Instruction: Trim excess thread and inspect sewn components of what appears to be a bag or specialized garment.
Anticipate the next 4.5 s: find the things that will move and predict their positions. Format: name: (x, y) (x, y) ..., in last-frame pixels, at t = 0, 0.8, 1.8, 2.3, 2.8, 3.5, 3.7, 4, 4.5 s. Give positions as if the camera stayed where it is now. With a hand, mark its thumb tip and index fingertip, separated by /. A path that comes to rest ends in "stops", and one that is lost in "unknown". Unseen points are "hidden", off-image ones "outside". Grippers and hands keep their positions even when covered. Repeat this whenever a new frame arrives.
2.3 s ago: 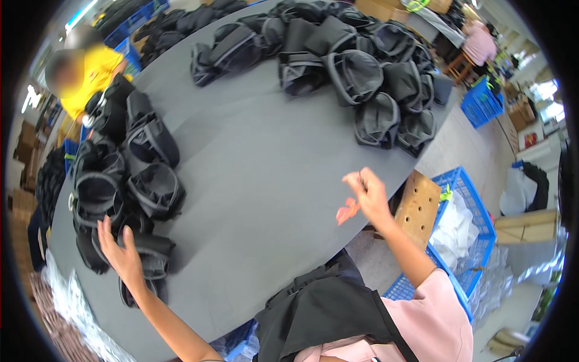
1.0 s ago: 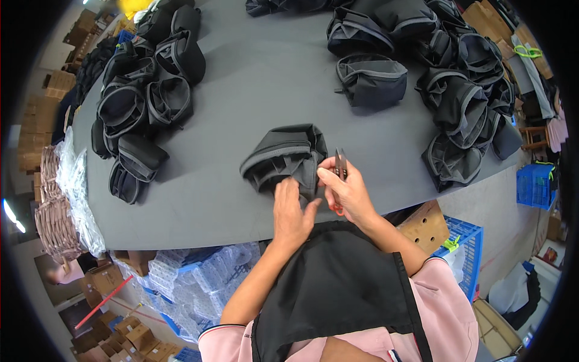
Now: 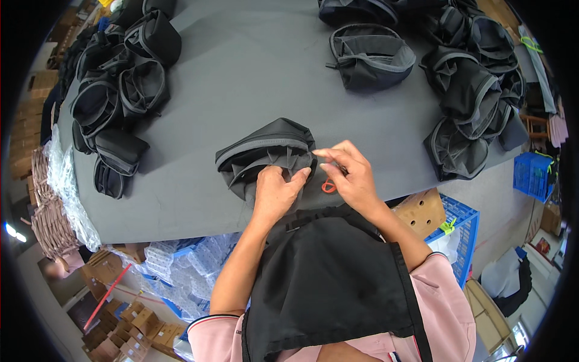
black zip pouch with grey lining: (266, 159) (269, 162) (268, 161) (268, 163) (269, 161) (272, 177) (273, 178) (275, 180) (264, 184)
black thread snips with orange cord: (337, 167) (340, 172) (332, 187) (326, 187) (337, 171) (335, 165) (337, 188) (332, 193) (307, 174)
left hand: (310, 171)/(293, 182) (306, 163)/(300, 173) (311, 160)/(291, 184) (313, 158)/(294, 183) (306, 157)/(296, 178) (304, 200)/(306, 197) (315, 201)/(310, 190) (320, 205)/(312, 194) (301, 201)/(308, 193)
right hand: (325, 163)/(322, 152) (337, 177)/(338, 165) (333, 194)/(334, 182) (329, 194)/(328, 182) (323, 179)/(319, 164) (325, 179)/(326, 164) (337, 192)/(336, 174) (338, 200)/(333, 187) (312, 181)/(308, 167)

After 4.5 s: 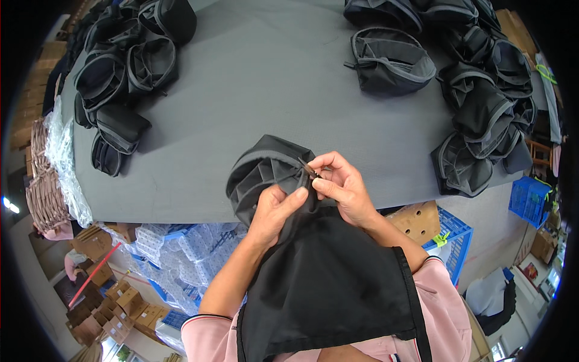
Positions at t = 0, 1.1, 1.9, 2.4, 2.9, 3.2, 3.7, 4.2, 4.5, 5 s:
black zip pouch with grey lining: (271, 179) (272, 179) (270, 161) (251, 179) (251, 180) (252, 179) (251, 181) (254, 169) (250, 155) (252, 165)
black thread snips with orange cord: (313, 172) (323, 185) (327, 166) (306, 138) (329, 169) (313, 178) (305, 172) (315, 169) (302, 135) (304, 145)
left hand: (304, 199)/(311, 192) (295, 198)/(305, 188) (235, 125)/(251, 121) (294, 162)/(280, 167) (281, 157)/(269, 156) (282, 156)/(269, 155) (283, 158)/(271, 156) (267, 137)/(261, 143) (289, 155)/(266, 150) (277, 156)/(269, 161)
right hand: (318, 180)/(315, 165) (323, 193)/(323, 179) (302, 169)/(310, 151) (288, 149)/(293, 150) (311, 172)/(315, 160) (308, 184)/(308, 171) (308, 176)/(302, 166) (303, 174)/(307, 167) (289, 145)/(293, 143) (290, 159)/(289, 156)

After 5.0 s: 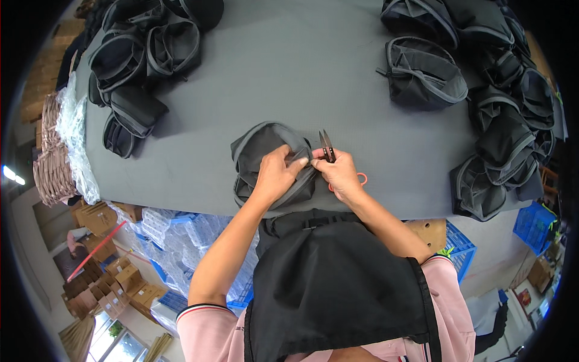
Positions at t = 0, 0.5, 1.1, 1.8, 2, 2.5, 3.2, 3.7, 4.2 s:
black zip pouch with grey lining: (272, 164) (271, 168) (273, 168) (274, 169) (271, 173) (278, 167) (285, 185) (285, 198) (291, 199)
black thread snips with orange cord: (327, 148) (325, 168) (323, 158) (306, 125) (303, 139) (348, 146) (327, 158) (334, 176) (342, 200)
left hand: (299, 158)/(290, 162) (303, 151)/(295, 157) (306, 151)/(296, 158) (307, 154)/(297, 158) (307, 161)/(297, 161) (313, 161)/(308, 149) (313, 188)/(313, 168) (311, 210)/(308, 194) (307, 182)/(311, 170)
right hand: (312, 161)/(310, 158) (328, 174)/(328, 156) (329, 163)/(329, 160) (300, 141)/(310, 133) (294, 147)/(305, 137) (336, 148)/(344, 135) (333, 161)/(329, 147) (342, 183)/(334, 171) (344, 204)/(344, 192)

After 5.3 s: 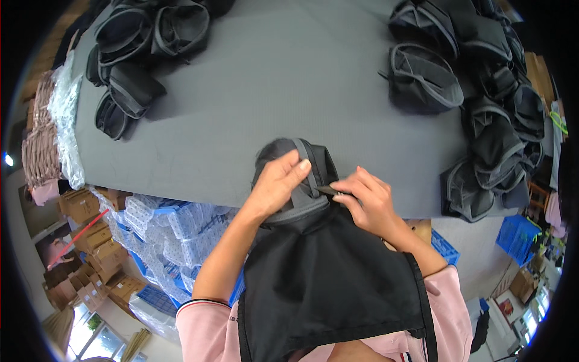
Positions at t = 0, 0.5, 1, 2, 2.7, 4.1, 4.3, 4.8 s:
black zip pouch with grey lining: (295, 183) (283, 145) outside outside outside outside hidden hidden
black zip pouch with grey lining: (424, 79) (424, 79) (424, 79) (293, 119) (277, 128) (272, 142) (273, 146) (276, 150)
black thread snips with orange cord: (337, 192) (379, 174) (417, 127) (342, 148) (338, 131) (332, 153) (339, 169) (338, 161)
left hand: (306, 161)/(291, 175) (243, 116)/(250, 120) (180, 52)/(174, 39) (331, 159)/(314, 134) (318, 137)/(302, 141) (299, 150)/(300, 154) (304, 157)/(302, 160) (308, 161)/(305, 162)
right hand: (340, 196)/(340, 187) (360, 176)/(359, 167) (410, 117)/(411, 109) (340, 139)/(344, 139) (323, 129)/(328, 133) (333, 161)/(329, 146) (336, 173)/(332, 157) (345, 162)/(339, 153)

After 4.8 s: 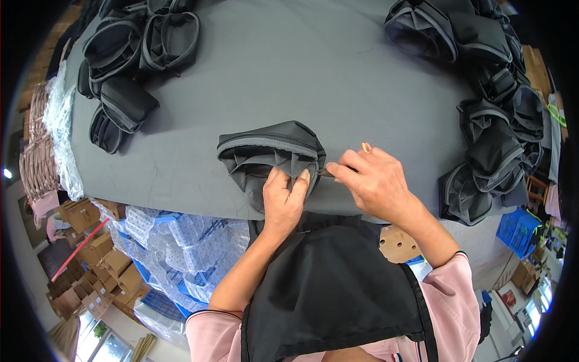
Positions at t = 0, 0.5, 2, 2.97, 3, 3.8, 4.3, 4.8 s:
black zip pouch with grey lining: (271, 165) (272, 160) (270, 154) (280, 149) (282, 149) (289, 153) (284, 181) (289, 181)
black thread snips with orange cord: (335, 174) (354, 170) (368, 188) (334, 176) (334, 176) (341, 166) (331, 182) (335, 166)
left hand: (304, 173)/(302, 174) (304, 172)/(304, 173) (298, 160)/(299, 166) (313, 149)/(306, 166) (314, 149)/(308, 165) (309, 189)/(309, 154) (304, 211)/(305, 210) (322, 209)/(317, 196)
right hand: (343, 174)/(336, 166) (361, 171)/(352, 164) (346, 191)/(352, 198) (335, 184)/(338, 169) (334, 184)/(337, 169) (324, 178)/(326, 165) (321, 196)/(322, 189) (327, 171)/(330, 162)

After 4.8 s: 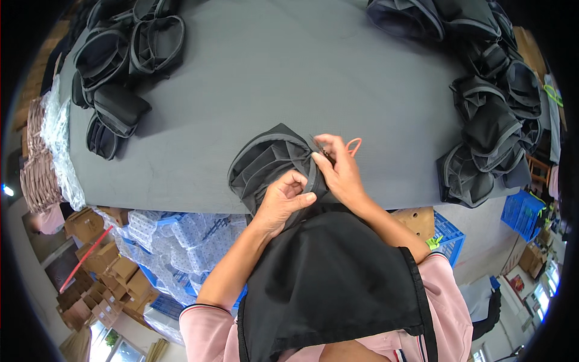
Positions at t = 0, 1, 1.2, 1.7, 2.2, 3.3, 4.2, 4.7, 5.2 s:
black zip pouch with grey lining: (275, 170) (278, 171) (284, 176) (284, 175) (283, 176) (269, 169) (274, 150) stops
black thread snips with orange cord: (325, 153) (332, 173) (337, 174) (329, 189) (327, 187) (340, 164) (342, 130) (332, 156) (329, 153)
left hand: (313, 197)/(308, 184) (314, 188)/(308, 188) (314, 189)/(308, 195) (302, 200)/(304, 187) (301, 199)/(304, 184) (264, 155)/(285, 147) (311, 127)/(304, 136) stops
right hand: (316, 158)/(319, 149) (329, 177)/(327, 165) (340, 181)/(337, 170) (329, 196)/(326, 185) (325, 193)/(325, 180) (325, 175)/(329, 159) (324, 135)/(330, 120) (328, 161)/(332, 148) (326, 157)/(329, 145)

